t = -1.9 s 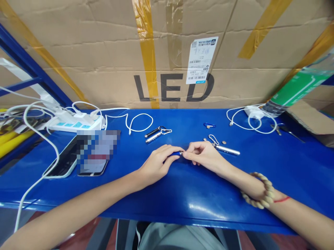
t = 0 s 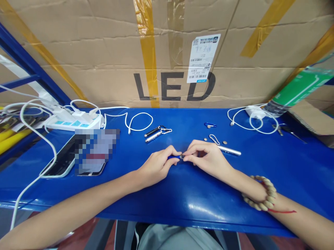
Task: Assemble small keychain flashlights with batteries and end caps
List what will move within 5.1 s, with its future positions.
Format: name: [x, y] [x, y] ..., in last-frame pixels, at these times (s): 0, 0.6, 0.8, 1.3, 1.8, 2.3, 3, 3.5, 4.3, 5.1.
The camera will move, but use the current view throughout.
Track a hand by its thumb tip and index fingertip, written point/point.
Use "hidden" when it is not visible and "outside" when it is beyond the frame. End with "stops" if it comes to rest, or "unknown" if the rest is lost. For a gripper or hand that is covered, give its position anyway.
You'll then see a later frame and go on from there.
small silver button battery: [182, 157] [182, 156] [182, 156] [184, 156] [182, 155] [182, 153] [181, 152] [181, 151] [183, 147] [182, 151]
left hand: [177, 158]/[178, 160] [178, 158]/[180, 159] [179, 159]/[182, 157] [180, 159]/[187, 153] [179, 157]/[185, 152] [178, 156]/[183, 150] [178, 156]/[183, 150] [178, 155]/[184, 149] [179, 156]/[183, 145] [179, 156]/[183, 152]
right hand: [182, 157]/[183, 158] [181, 158]/[184, 161] [182, 158]/[184, 160] [182, 159]/[189, 161] [180, 157]/[186, 160] [181, 151]/[184, 158] [181, 150]/[184, 158] [181, 152]/[182, 156] [183, 147]/[182, 149] [182, 151]/[182, 151]

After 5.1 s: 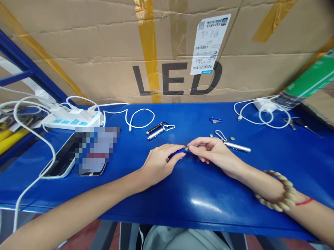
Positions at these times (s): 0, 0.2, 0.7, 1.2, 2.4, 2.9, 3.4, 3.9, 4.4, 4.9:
blue flashlight body: [180, 151] [181, 152] [183, 157] [186, 159] [180, 149] [180, 149] [180, 153] stops
small silver button battery: [187, 149] [187, 151] [188, 158] hidden [187, 149] stops
left hand: [183, 154]/[187, 150] [184, 153]/[188, 151] [185, 160]/[188, 159] [186, 160]/[193, 157] [181, 151]/[187, 148] [180, 150]/[186, 148] [182, 154]/[185, 154] [183, 155]/[184, 155] [184, 154]/[187, 151] [183, 154]/[188, 149]
right hand: [188, 149]/[186, 149] [187, 153]/[188, 153] [186, 161]/[188, 159] [188, 163]/[190, 162] [190, 148]/[186, 142] [189, 152]/[186, 148] [185, 158]/[190, 159] [183, 158]/[191, 159] [184, 154]/[191, 158] [185, 153]/[188, 154]

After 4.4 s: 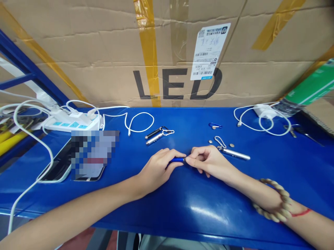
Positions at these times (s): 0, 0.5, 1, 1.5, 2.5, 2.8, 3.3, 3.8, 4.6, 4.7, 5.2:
blue flashlight body: [177, 160] [178, 159] [178, 157] [179, 157] [177, 156] [176, 156] [176, 157] [179, 162] [182, 167] [183, 167] [181, 164]
small silver button battery: [185, 160] [184, 158] [185, 156] [186, 158] [186, 154] [186, 151] [187, 153] [188, 156] [187, 165] [187, 167] [186, 161]
left hand: [182, 162]/[186, 158] [182, 162]/[186, 156] [180, 160]/[187, 155] [180, 160]/[187, 155] [181, 161]/[184, 153] [180, 158]/[182, 155] [180, 159]/[183, 155] [182, 164]/[184, 162] [184, 167]/[184, 170] [184, 169]/[183, 171] [183, 167]/[189, 161]
right hand: [182, 162]/[190, 165] [184, 161]/[186, 161] [186, 162]/[183, 153] [185, 162]/[183, 154] [187, 154]/[183, 153] [188, 149]/[184, 149] [189, 151]/[186, 152] [189, 155]/[189, 156] [185, 170]/[189, 168] [185, 171]/[189, 169] [183, 169]/[193, 170]

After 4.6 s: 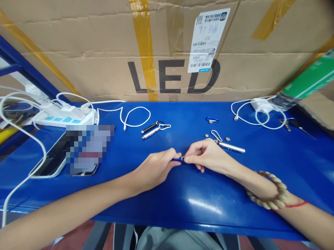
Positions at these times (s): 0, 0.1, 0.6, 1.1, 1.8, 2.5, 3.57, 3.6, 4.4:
blue flashlight body: [177, 160] [178, 160] [176, 157] [173, 150] [176, 155] [175, 157] [173, 150] stops
small silver button battery: [183, 158] [183, 160] [181, 154] [180, 149] [182, 155] [181, 156] [179, 150] stops
left hand: [179, 160]/[179, 163] [179, 162]/[179, 164] [179, 160]/[185, 154] [175, 153]/[181, 149] [178, 156]/[183, 156] [176, 157]/[177, 160] [176, 153]/[182, 149] stops
right hand: [180, 163]/[184, 161] [180, 164]/[185, 162] [178, 162]/[188, 163] [181, 153]/[181, 145] [185, 154]/[183, 155] [181, 156]/[184, 158] [181, 154]/[185, 154] [181, 153]/[184, 152] [182, 153]/[183, 151]

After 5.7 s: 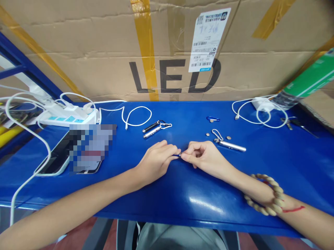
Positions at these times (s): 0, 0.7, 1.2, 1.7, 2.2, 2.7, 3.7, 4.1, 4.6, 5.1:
left hand: [176, 154]/[178, 157] [179, 158]/[185, 158] [178, 156]/[186, 152] [178, 156]/[188, 149] [178, 154]/[183, 153] [179, 153]/[185, 150] [180, 160]/[181, 159] [180, 157]/[187, 152] [180, 156]/[185, 157] [179, 160]/[182, 160]
right hand: [178, 156]/[187, 160] [181, 161]/[187, 160] [179, 158]/[189, 162] [180, 154]/[185, 163] [180, 152]/[185, 161] [194, 151]/[183, 153] [190, 156]/[185, 160] [183, 155]/[183, 151] [191, 155]/[185, 155] [189, 157]/[185, 159]

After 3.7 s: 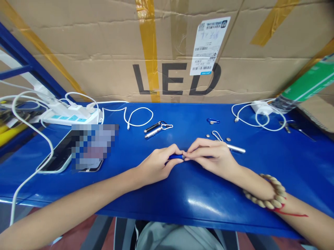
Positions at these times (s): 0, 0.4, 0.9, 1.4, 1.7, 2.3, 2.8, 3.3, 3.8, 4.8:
blue flashlight body: [176, 157] [177, 154] [178, 154] [177, 157] [178, 158] [179, 153] [181, 158] [182, 157] [180, 155] [177, 150]
small silver button battery: [184, 156] [184, 154] [185, 154] [184, 157] [184, 158] [186, 153] [187, 158] [185, 156] [186, 154] [183, 149]
left hand: [180, 159]/[182, 159] [180, 156]/[187, 152] [180, 156]/[186, 157] [180, 159]/[183, 159] [180, 160]/[182, 161] [180, 156]/[189, 151] [181, 158]/[184, 160] [179, 158]/[183, 159] [180, 157]/[189, 151] [176, 152]/[183, 149]
right hand: [191, 156]/[186, 160] [184, 154]/[184, 151] [192, 154]/[186, 154] [190, 157]/[186, 159] [184, 158]/[187, 160] [185, 153]/[189, 156] [186, 159]/[189, 159] [184, 157]/[188, 161] [183, 158]/[191, 161] [186, 152]/[184, 148]

